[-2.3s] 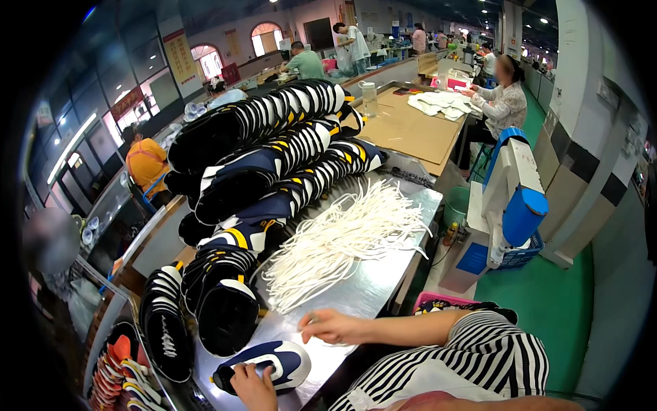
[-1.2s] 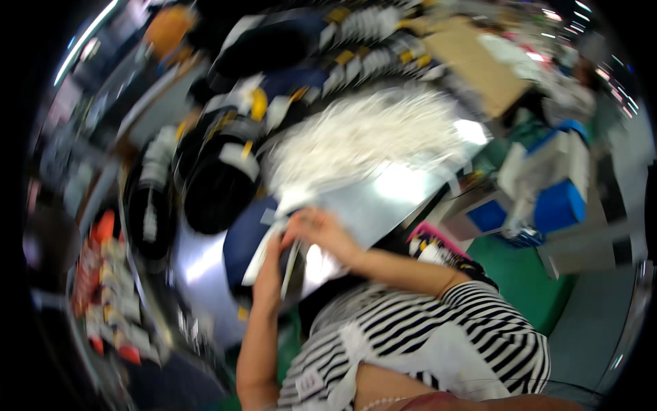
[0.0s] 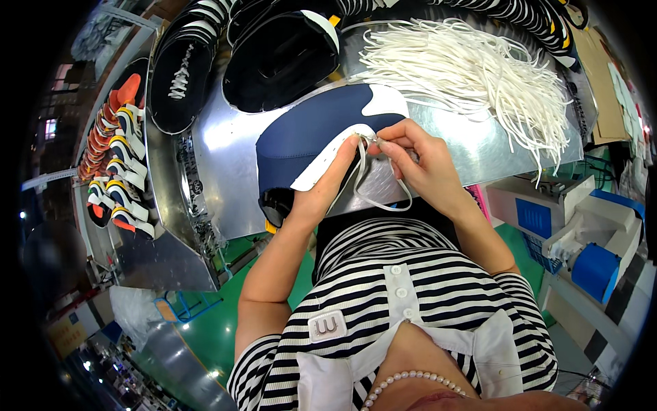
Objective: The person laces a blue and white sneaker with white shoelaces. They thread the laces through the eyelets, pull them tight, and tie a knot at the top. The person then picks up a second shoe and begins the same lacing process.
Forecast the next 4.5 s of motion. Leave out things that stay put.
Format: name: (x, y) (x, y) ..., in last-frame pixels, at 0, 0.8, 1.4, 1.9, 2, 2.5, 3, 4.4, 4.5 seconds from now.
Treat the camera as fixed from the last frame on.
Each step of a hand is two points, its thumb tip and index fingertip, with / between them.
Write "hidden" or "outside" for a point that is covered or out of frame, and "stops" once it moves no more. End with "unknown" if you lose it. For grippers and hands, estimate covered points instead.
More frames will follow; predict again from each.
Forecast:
navy and white sneaker upper: (323, 144) (335, 148) (292, 113) (335, 142) (335, 140) (335, 139) (345, 140) (348, 137) (349, 137)
white shoelace: (368, 185) (381, 179) (351, 137) (383, 159) (385, 156) (375, 138) (387, 108) (359, 111) (357, 110)
lacing hook tool: (388, 142) (416, 105) (409, 211) (410, 138) (422, 125) (414, 96) hidden (391, 148) (391, 148)
left hand: (353, 141)/(353, 131) (356, 148)/(354, 141) (299, 137)/(291, 123) (347, 166)/(341, 154) (346, 166)/(340, 152) (341, 166)/(335, 152) (346, 145)/(342, 131) (370, 126)/(335, 151) (368, 127)/(335, 151)
right hand: (383, 147)/(382, 143) (391, 114)/(396, 101) (402, 215)/(406, 211) (394, 144)/(391, 137) (399, 135)/(396, 130) (393, 105)/(381, 100) (448, 60)/(436, 52) (384, 150)/(389, 146) (384, 148)/(390, 145)

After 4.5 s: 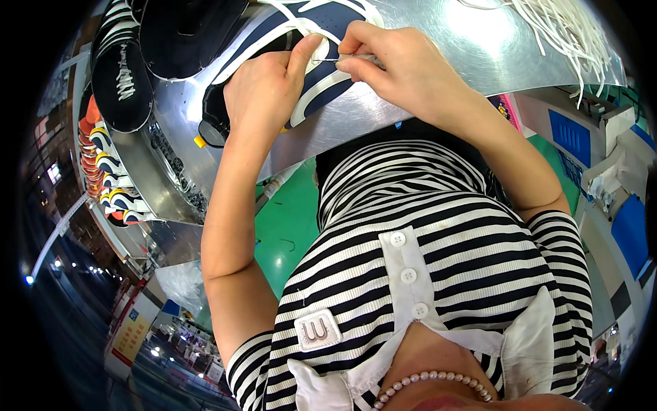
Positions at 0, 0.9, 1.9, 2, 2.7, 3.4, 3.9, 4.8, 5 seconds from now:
navy and white sneaker upper: (296, 62) (267, 70) (274, 69) (278, 67) (300, 57) (300, 78) (306, 69) (300, 84) (304, 82)
white shoelace: (302, 25) (360, 116) (338, 102) (335, 97) (322, 82) (347, 70) (351, 74) (354, 97) (358, 95)
lacing hook tool: (357, 60) hidden (394, 13) (397, 19) outside (362, 27) (381, 46) (338, 26) (336, 23)
left hand: (319, 41)/(293, 81) (303, 104)/(302, 94) (297, 66)/(299, 62) (301, 70)/(300, 66) (237, 58)/(233, 56) (306, 31)/(328, 58) (327, 53)/(319, 48) (331, 75)/(323, 55) (330, 78)/(328, 65)
right hand: (345, 62)/(355, 56) outside (360, 25)/(375, 17) (361, 29)/(373, 21) outside (334, 41)/(340, 18) (360, 55)/(366, 38) (340, 35)/(339, 25) (333, 33)/(337, 17)

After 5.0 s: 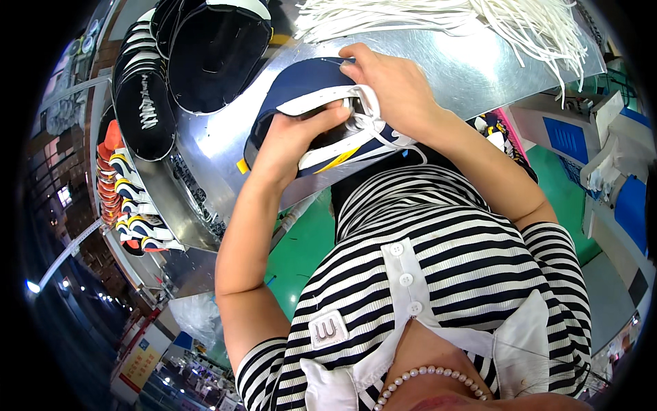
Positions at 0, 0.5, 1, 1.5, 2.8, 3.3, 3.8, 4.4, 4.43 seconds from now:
navy and white sneaker upper: (323, 115) (332, 108) (335, 111) (335, 106) (351, 117) (331, 124) (338, 121) (341, 107) (342, 106)
white shoelace: (370, 125) (362, 118) (359, 111) (361, 107) (367, 121) (374, 127) (378, 136) (367, 103) (366, 103)
lacing hook tool: (347, 62) (363, 44) (387, 139) (386, 132) hidden (367, 82) (361, 110) (407, 84) (407, 82)
left hand: (346, 111)/(343, 100) (334, 148)/(327, 146) (345, 136)/(325, 127) (346, 130)/(329, 125) (363, 153)/(343, 134) (344, 115)/(315, 98) (343, 122)/(315, 103) (326, 105)/(302, 85) (325, 108)/(301, 86)
right hand: (345, 71)/(347, 57) (363, 50)/(358, 38) (380, 146)/(382, 128) (380, 137)/(387, 120) (341, 56)/(324, 53) (348, 97)/(343, 86) (366, 108)/(373, 98) (389, 94)/(400, 78) (389, 91)/(400, 74)

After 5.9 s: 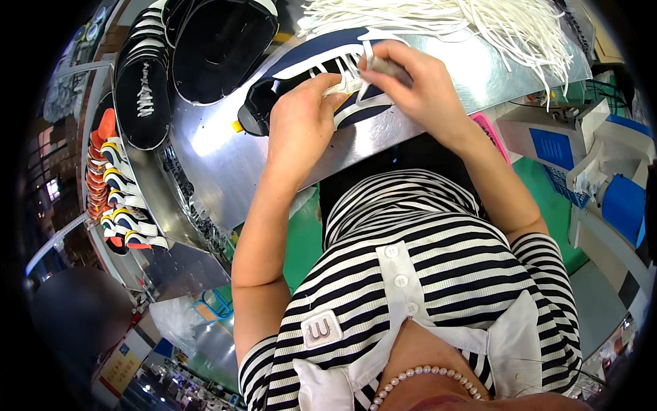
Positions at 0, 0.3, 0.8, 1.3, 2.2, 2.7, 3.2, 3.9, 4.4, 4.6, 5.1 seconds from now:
navy and white sneaker upper: (323, 82) (324, 83) (330, 79) (331, 80) (329, 89) (320, 101) (330, 94) (316, 110) stops
white shoelace: (354, 74) (353, 70) (347, 64) (348, 65) (342, 95) (347, 122) (355, 91) (350, 107) (352, 110) (333, 115) (345, 104)
lacing hook tool: (386, 68) (367, 47) (392, 95) (388, 99) (412, 104) hidden hidden (359, 72) (359, 88) hidden hidden
left hand: (343, 97)/(337, 84) (353, 101)/(337, 89) (355, 96)/(334, 91) (359, 98)/(336, 94) (350, 118)/(339, 115) (339, 122)/(338, 119) (352, 131)/(341, 123) (336, 98)/(304, 89) (332, 104)/(309, 88) (327, 107)/(318, 92) (319, 107)/(300, 89)
right hand: (370, 80)/(369, 68) (356, 54)/(355, 39) (385, 97)/(390, 92) (381, 99)/(387, 97) (406, 114)/(410, 100) (352, 105)/(347, 92) unknown

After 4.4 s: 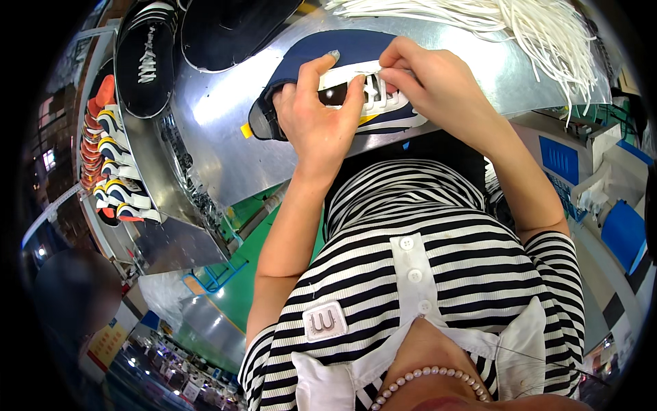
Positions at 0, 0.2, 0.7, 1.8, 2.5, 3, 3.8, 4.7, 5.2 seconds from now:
navy and white sneaker upper: (342, 86) (338, 87) (342, 84) (370, 67) (356, 79) (347, 78) (352, 78) (343, 114) (148, 93)
white shoelace: (378, 92) (358, 96) (370, 85) (368, 81) (369, 67) (361, 64) (362, 63) (370, 105) (149, 95)
lacing hook tool: (388, 70) hidden hidden hidden (394, 101) (390, 78) hidden (405, 54) (420, 9)
left hand: (355, 83)/(333, 63) (350, 86)/(343, 69) (341, 84)/(322, 63) (344, 51)/(327, 42) (349, 117)/(347, 98) (355, 103)/(338, 88) (365, 111)/(360, 94) (321, 167)/(304, 146) (179, 36)/(161, 48)
right hand: (387, 76)/(392, 65) (366, 82)/(369, 60) (382, 53)/(390, 50) (372, 152)/(367, 141) (372, 106)/(375, 99) (364, 83)/(366, 77) (367, 93)/(378, 93) (401, 59)/(397, 48) (405, 9)/outside

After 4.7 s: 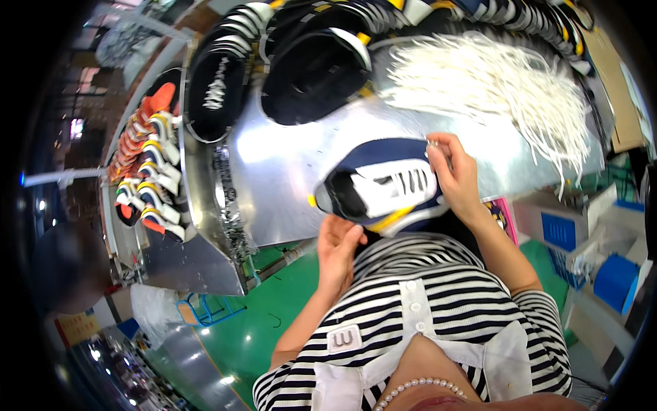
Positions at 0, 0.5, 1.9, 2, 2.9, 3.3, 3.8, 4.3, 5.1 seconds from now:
navy and white sneaker upper: (385, 187) (214, 117) (229, 81) stops
navy and white sneaker upper: (314, 77) (314, 77) (337, 162) (334, 174) (352, 167) (350, 188) (353, 160) (358, 137) (360, 152)
white shoelace: (406, 183) (214, 120) (230, 85) stops
white shoelace: hidden hidden (393, 188) (389, 190) (395, 186) (388, 189) (382, 192) (396, 176) (420, 160)
lacing hook tool: (435, 145) (450, 105) (404, 149) (396, 147) (398, 161) hidden hidden hidden (436, 146)
left hand: (355, 227)/(343, 208) (249, 76)/(231, 80) (335, 155)/(319, 159) (345, 143)/(342, 168) (373, 159)/(377, 155) (384, 178)/(376, 157) (353, 151)/(353, 159) (380, 172)/(377, 161) (381, 170)/(376, 161)
right hand: (431, 149)/(430, 139) (439, 105)/(444, 93) (388, 154)/(383, 156) (377, 149)/(375, 152) (399, 167)/(398, 160) (391, 176)/(389, 172) (398, 153)/(409, 128) (382, 159)/(395, 172) (417, 155)/(412, 151)

